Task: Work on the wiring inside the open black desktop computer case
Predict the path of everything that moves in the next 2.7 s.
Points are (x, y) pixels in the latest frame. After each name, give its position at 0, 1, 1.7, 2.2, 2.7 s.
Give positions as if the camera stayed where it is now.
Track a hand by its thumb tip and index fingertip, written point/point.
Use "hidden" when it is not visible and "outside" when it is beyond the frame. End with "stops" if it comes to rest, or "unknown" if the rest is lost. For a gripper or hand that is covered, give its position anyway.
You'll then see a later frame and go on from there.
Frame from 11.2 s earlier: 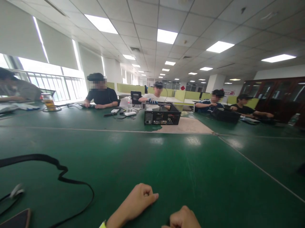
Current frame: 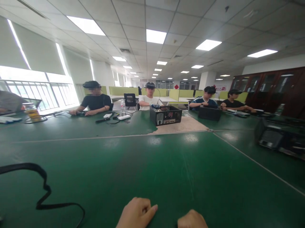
left hand: (156, 203)/(146, 218) (157, 209)/(145, 219) (156, 208)/(144, 217) stops

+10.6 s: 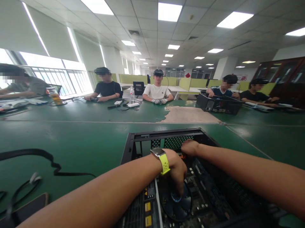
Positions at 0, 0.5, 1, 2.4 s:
left hand: (176, 181)/(180, 184) (174, 161)/(175, 157) unknown

